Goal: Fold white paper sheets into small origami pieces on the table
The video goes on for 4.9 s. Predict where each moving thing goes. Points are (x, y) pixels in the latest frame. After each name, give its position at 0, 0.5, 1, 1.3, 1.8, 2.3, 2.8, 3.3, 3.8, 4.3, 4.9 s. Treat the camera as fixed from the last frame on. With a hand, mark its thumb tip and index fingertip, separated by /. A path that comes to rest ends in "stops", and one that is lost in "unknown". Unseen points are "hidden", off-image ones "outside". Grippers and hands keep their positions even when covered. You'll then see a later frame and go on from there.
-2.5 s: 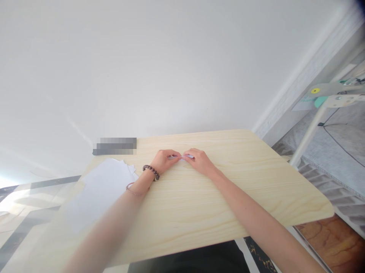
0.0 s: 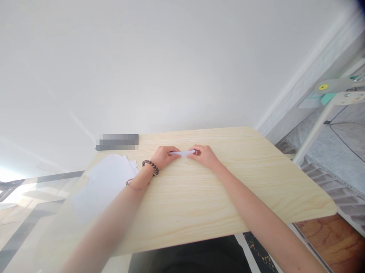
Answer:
right hand: (190, 155)/(189, 153) (190, 152)/(189, 151) (190, 153)/(190, 151) (190, 151)/(189, 151) (191, 148)/(190, 152) (188, 153)/(186, 155) (190, 150)/(189, 154) (189, 152)/(188, 151) (192, 151)/(188, 150) (191, 153)/(188, 155) (189, 156)/(186, 155)

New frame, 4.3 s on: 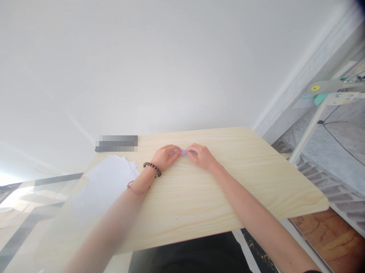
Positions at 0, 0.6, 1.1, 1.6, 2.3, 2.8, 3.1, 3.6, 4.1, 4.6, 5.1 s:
small white origami piece: (184, 152) (183, 156) (183, 158) (183, 155) (183, 156) (184, 150) (184, 151) (184, 153) (203, 140) (240, 133) (241, 133)
left hand: (179, 153)/(182, 152) (182, 157)/(182, 155) (183, 161)/(183, 157) (181, 157)/(181, 155) (184, 160)/(182, 155) (178, 151)/(177, 149) (178, 150)/(178, 150) (178, 150)/(177, 149) (181, 155)/(182, 149) stops
right hand: (190, 153)/(186, 155) (187, 156)/(185, 155) (185, 160)/(183, 157) (187, 156)/(186, 154) (186, 157)/(184, 153) (193, 148)/(192, 148) (193, 147)/(190, 148) (193, 148)/(191, 151) (213, 137)/(210, 138) (249, 132)/(246, 132) (241, 132)/(241, 128)

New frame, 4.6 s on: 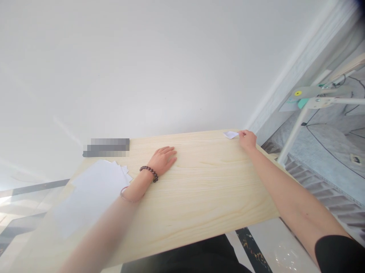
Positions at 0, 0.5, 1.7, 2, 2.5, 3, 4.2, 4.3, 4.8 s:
white paper sheet: hidden hidden (122, 182) (118, 183) (116, 184) (111, 193) (159, 164) (164, 164) (174, 158)
left hand: (176, 159)/(177, 153) (176, 159)/(178, 153) (137, 183)/(143, 171) (134, 182)/(138, 176) (136, 185)/(137, 180) (130, 190)/(137, 177) (162, 148)/(162, 140) (163, 149)/(162, 141) (168, 156)/(168, 152)
right hand: (240, 134)/(237, 134) (233, 134)/(233, 130) (181, 154)/(177, 152) (182, 154)/(178, 153) (181, 154)/(178, 153) (182, 154)/(178, 154) (184, 151)/(181, 157) (185, 149)/(183, 160) (184, 152)/(183, 153)

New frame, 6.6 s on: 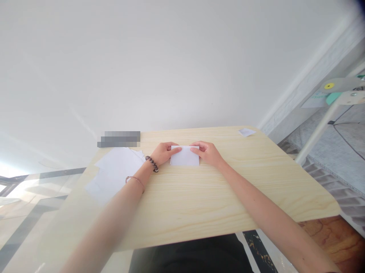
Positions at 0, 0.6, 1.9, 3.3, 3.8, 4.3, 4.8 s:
white paper sheet: (185, 155) (185, 156) (185, 156) (184, 158) (185, 158) (192, 160) (190, 161)
right hand: (193, 150)/(191, 148) (193, 150)/(190, 148) (193, 151)/(190, 148) (197, 151)/(197, 153) (190, 150)/(189, 153) (195, 151)/(194, 154) (194, 152)/(192, 155)

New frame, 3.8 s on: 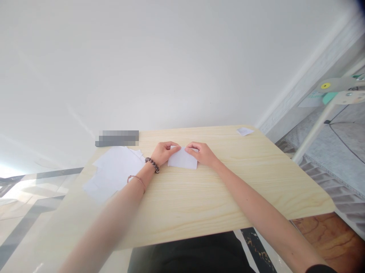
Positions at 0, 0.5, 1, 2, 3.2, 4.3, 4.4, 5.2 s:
white paper sheet: (183, 158) (190, 159) (188, 160) (184, 159) (190, 161) (186, 156) stops
left hand: (181, 147)/(181, 149) (180, 150)/(179, 153) (183, 150)/(183, 153) (182, 148)/(181, 151) (182, 151)/(181, 154) (182, 155)/(184, 150) stops
right hand: (188, 149)/(188, 152) (193, 150)/(192, 154) (192, 152)/(191, 155) (190, 150)/(188, 153) (196, 152)/(195, 156) (193, 150)/(189, 148) (194, 151)/(187, 148) (195, 153)/(186, 152)

